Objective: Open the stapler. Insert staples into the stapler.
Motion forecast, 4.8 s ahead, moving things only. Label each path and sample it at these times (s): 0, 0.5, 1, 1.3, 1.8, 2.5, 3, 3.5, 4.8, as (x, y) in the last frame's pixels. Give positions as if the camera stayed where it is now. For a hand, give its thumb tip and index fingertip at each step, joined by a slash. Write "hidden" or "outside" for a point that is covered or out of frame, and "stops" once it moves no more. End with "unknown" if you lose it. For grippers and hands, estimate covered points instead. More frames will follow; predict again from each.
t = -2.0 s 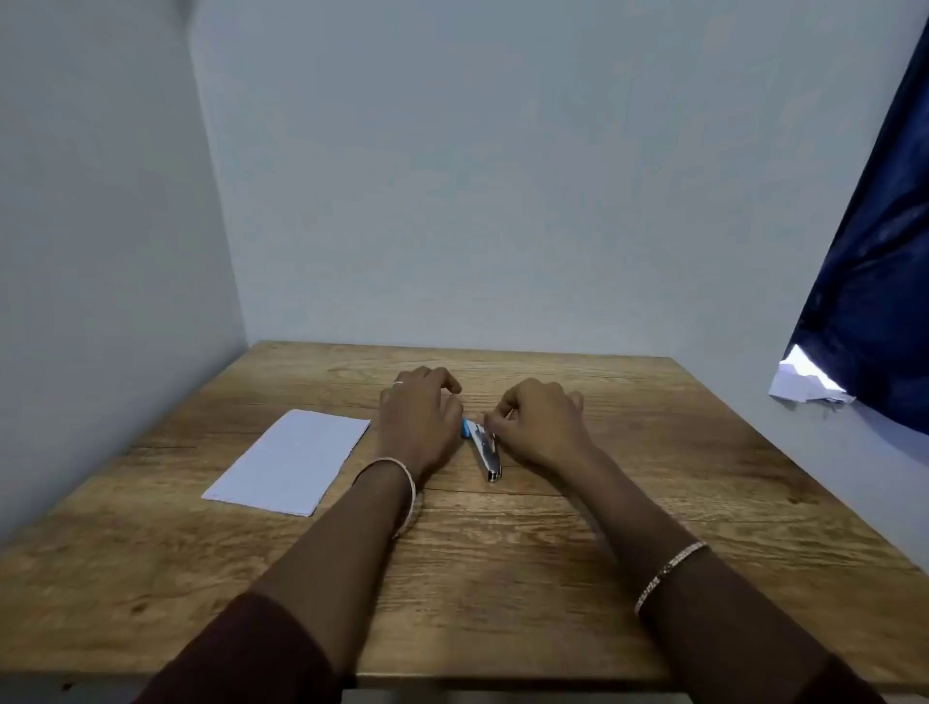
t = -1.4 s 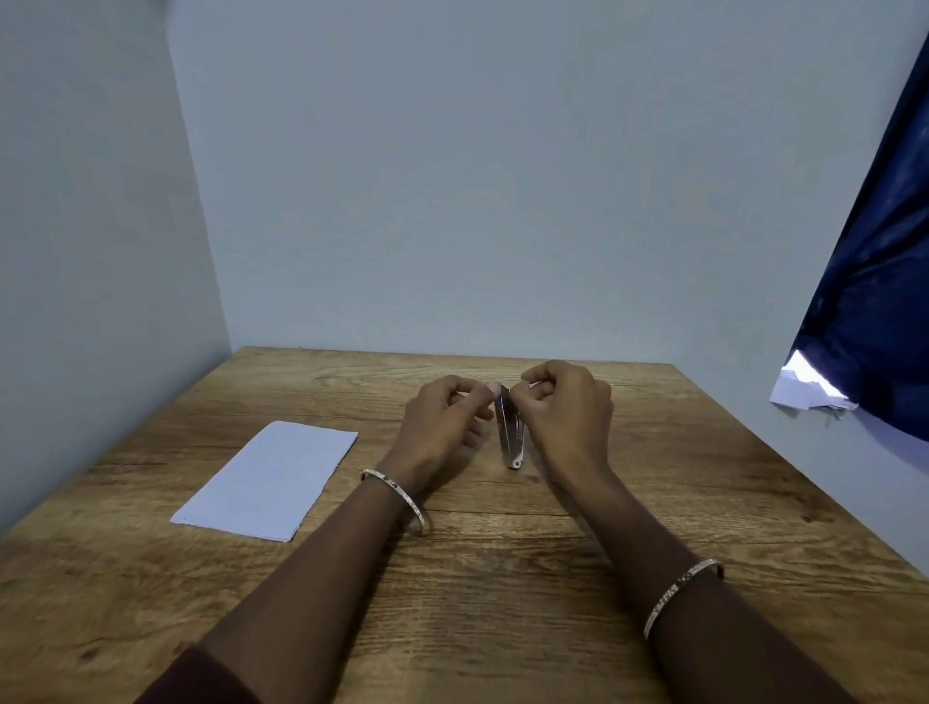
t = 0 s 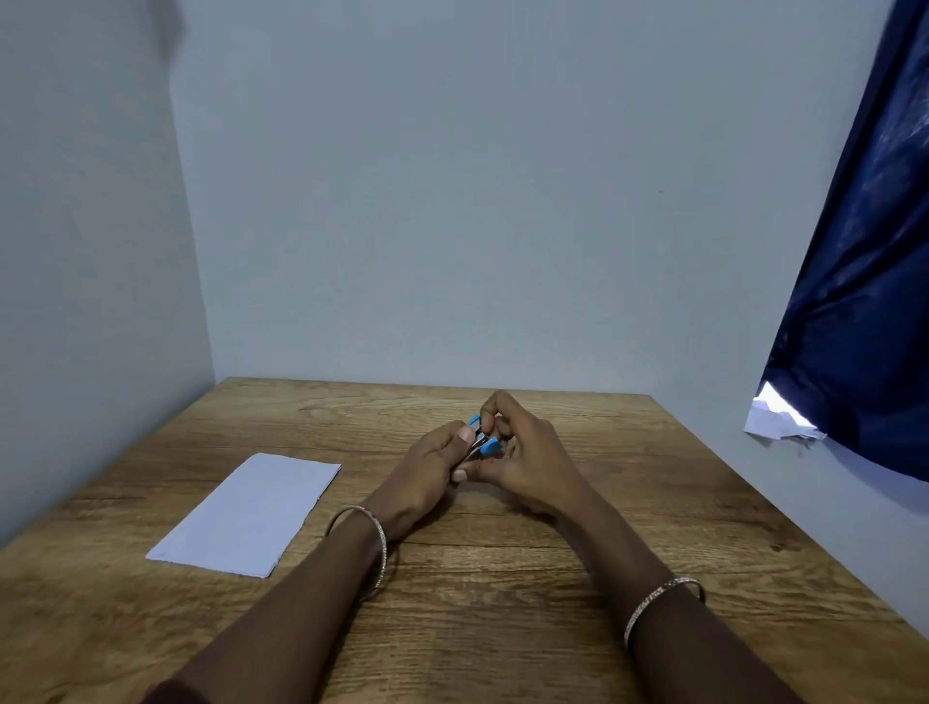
metal stapler with blue tips: (476, 443) (472, 441) (462, 421) (466, 421) (466, 418) (457, 431) (444, 479) stops
left hand: (470, 426)/(487, 451) (468, 423)/(487, 447) (454, 410)/(453, 439) (464, 416)/(474, 417) (460, 408)/(471, 421) (394, 364)/(473, 412) (463, 421)/(493, 449) (450, 423)/(474, 442) (445, 424)/(479, 439)
right hand: (451, 473)/(485, 432) (452, 474)/(486, 432) (451, 445)/(468, 420) (474, 415)/(475, 410) (470, 412)/(474, 413) (517, 398)/(516, 390) (490, 414)/(482, 398) (468, 423)/(465, 416) (468, 433)/(457, 429)

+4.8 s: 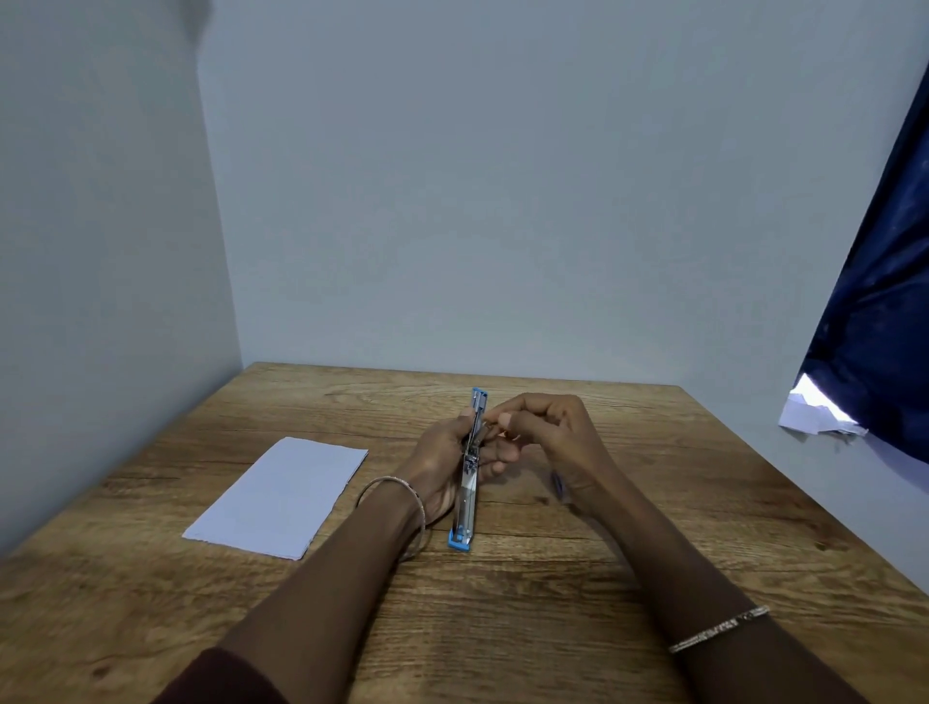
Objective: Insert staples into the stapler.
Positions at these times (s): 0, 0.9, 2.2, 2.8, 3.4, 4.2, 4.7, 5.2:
left hand: (473, 412)/(508, 427) (493, 401)/(503, 425) (492, 396)/(506, 419) (489, 398)/(505, 415) (480, 397)/(502, 415) (484, 402)/(494, 422) stops
right hand: (497, 421)/(486, 417) (492, 425)/(508, 404) (489, 431)/(506, 416) (488, 415)/(493, 401) (478, 435)/(488, 420) (481, 448)/(491, 437) (483, 434)/(497, 431) (481, 449)/(490, 436)

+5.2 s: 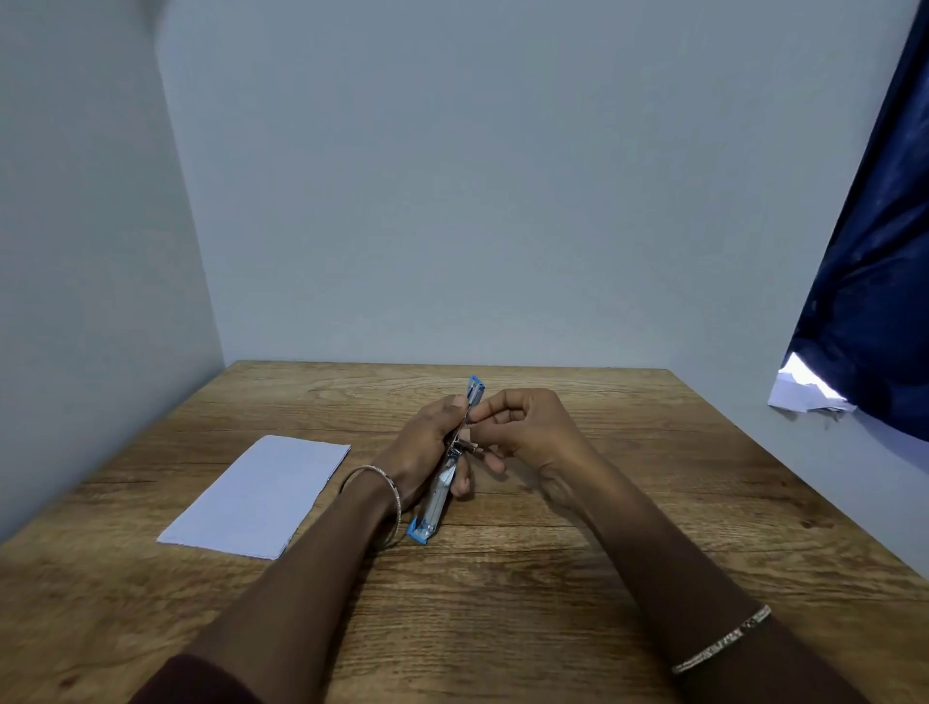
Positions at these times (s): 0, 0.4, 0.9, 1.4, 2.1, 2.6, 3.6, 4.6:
metal stapler with blue tips: (449, 459) (449, 460) (448, 461) (449, 461) (442, 446) (444, 449) (437, 465) (430, 450)
small blue and white staple box: (551, 480) (551, 480) (551, 480) (551, 480) (551, 480) (551, 480) (485, 409) (462, 391)
left hand: (465, 396)/(484, 426) (464, 397)/(484, 423) (463, 396)/(483, 424) (466, 398)/(485, 426) (438, 385)/(465, 405) (446, 379)/(471, 407) (479, 392)/(492, 410) (446, 377)/(458, 390)
right hand: (463, 440)/(472, 426) (461, 439)/(481, 431) (465, 427)/(476, 420) (466, 433)/(479, 428) (519, 439)/(515, 448) (543, 405)/(544, 410) (474, 435)/(477, 381) (498, 423)/(496, 412)

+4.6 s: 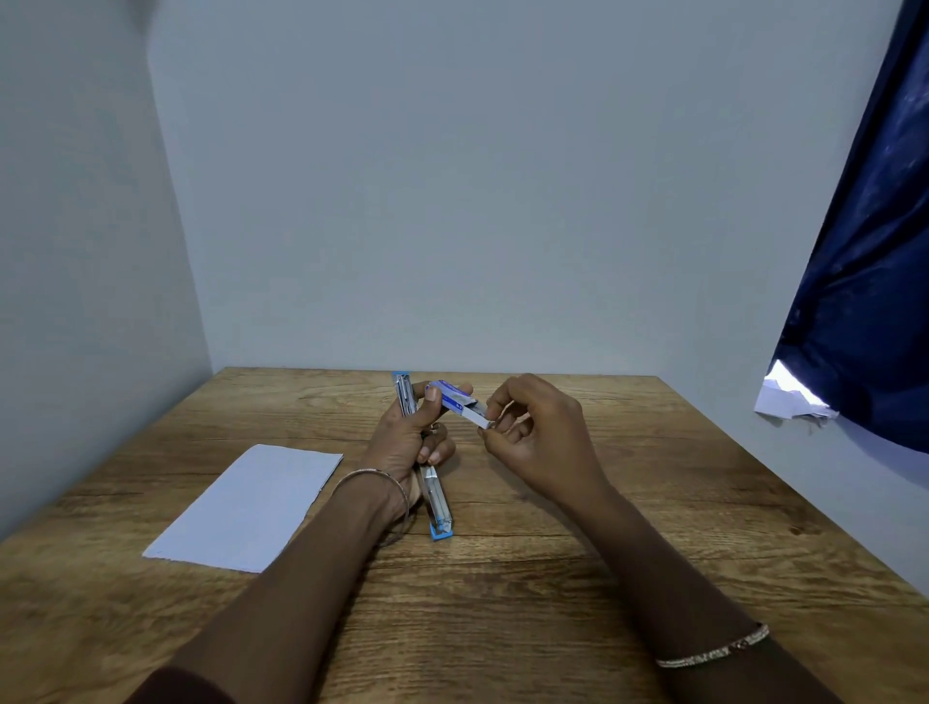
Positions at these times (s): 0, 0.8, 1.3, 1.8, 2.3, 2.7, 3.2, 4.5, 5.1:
metal stapler with blue tips: (424, 459) (431, 457) (434, 458) (432, 460) (430, 464) (423, 459) (426, 458) (433, 468) (448, 465)
small blue and white staple box: (457, 401) (466, 402) (470, 405) (464, 405) (462, 406) (450, 399) (455, 397) (537, 449) hidden
short silver strip of staples: hidden hidden hidden hidden (484, 399) (510, 388) hidden hidden (481, 405)
left hand: (440, 386)/(452, 399) (454, 396)/(450, 399) (457, 399)/(454, 401) (451, 400)/(450, 402) (451, 399)/(449, 405) (431, 391)/(433, 396) (443, 389)/(454, 376) (429, 382)/(449, 415) (438, 379)/(458, 408)
right hand: (492, 432)/(491, 421) (491, 428)/(492, 417) (491, 420)/(494, 428) (493, 417)/(494, 420) (489, 407)/(490, 409) (509, 396)/(520, 374) (483, 416)/(481, 409) (552, 456)/(555, 458) (489, 404)/(488, 389)

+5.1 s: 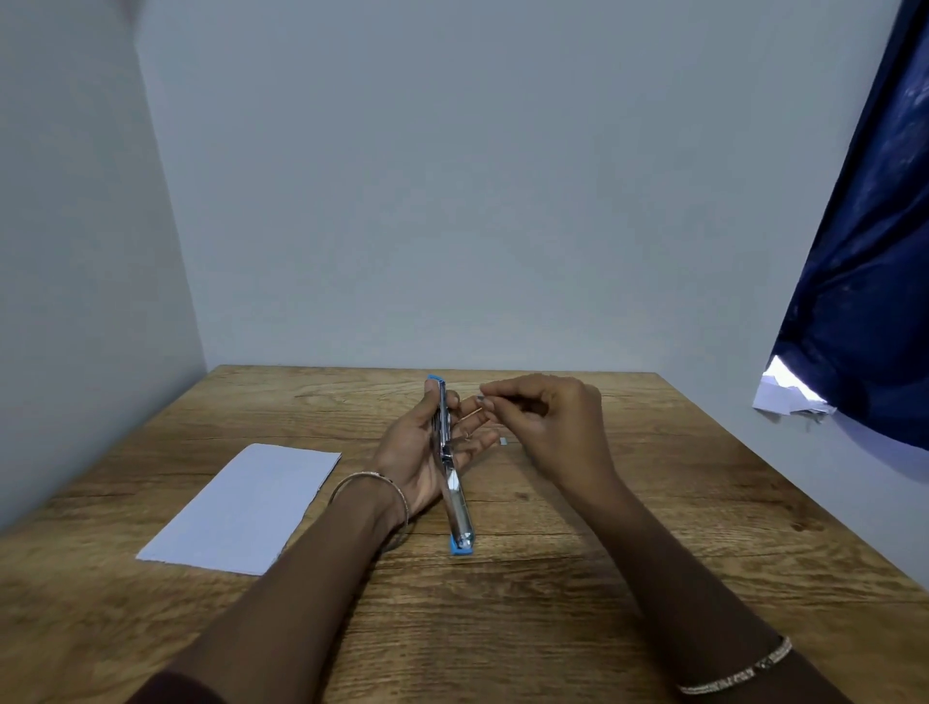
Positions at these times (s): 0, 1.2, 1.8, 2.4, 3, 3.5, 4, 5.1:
metal stapler with blue tips: (449, 463) (464, 478) (462, 481) (447, 485) (438, 481) (439, 482) (442, 482) (428, 458)
left hand: (438, 376)/(459, 406) (464, 392)/(515, 414) (461, 398)/(512, 419) (464, 407)/(496, 428) (464, 412)/(497, 425) (459, 407)/(499, 422) (460, 406)/(501, 424) (416, 384)/(455, 382)
right hand: (489, 401)/(488, 387) (475, 440)/(472, 422) (482, 435)/(469, 429) (481, 442)/(452, 436) (484, 431)/(466, 410) (446, 453)/(456, 434) (461, 436)/(460, 428) (446, 494)/(442, 438)

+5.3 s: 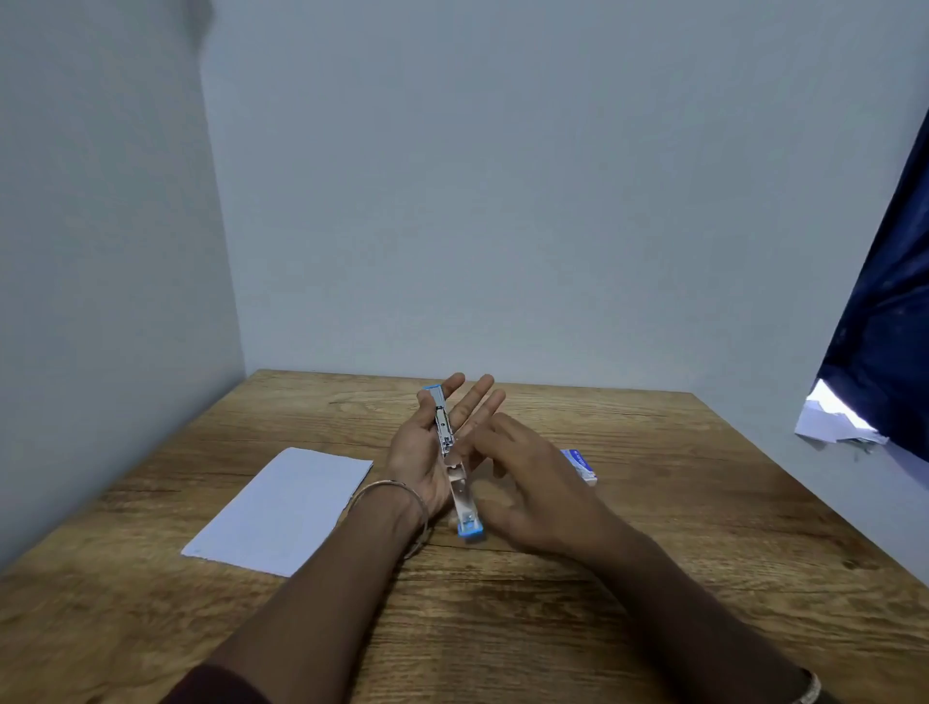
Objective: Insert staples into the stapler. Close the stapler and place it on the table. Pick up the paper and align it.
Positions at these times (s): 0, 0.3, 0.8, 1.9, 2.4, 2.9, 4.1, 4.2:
metal stapler with blue tips: (451, 460) (490, 415) (509, 412) (499, 478) (522, 492) stops
white paper sheet with printed back: (279, 509) (279, 509) (279, 509) (279, 509) (279, 509) (273, 511) (436, 447) (465, 426)
left hand: (429, 388)/(469, 380) (469, 388)/(504, 380) (534, 414)/(533, 404) (448, 436)/(453, 435) (318, 509)/(307, 470) (279, 550)/(267, 545) (356, 452)/(327, 414) (400, 420)/(376, 385)
right hand: (470, 491)/(454, 459) (488, 435)/(493, 427) (497, 434)/(490, 414) (488, 481)/(515, 487) (399, 480)/(411, 437) (324, 494)/(354, 443) (470, 445)/(475, 436) (496, 419)/(501, 416)

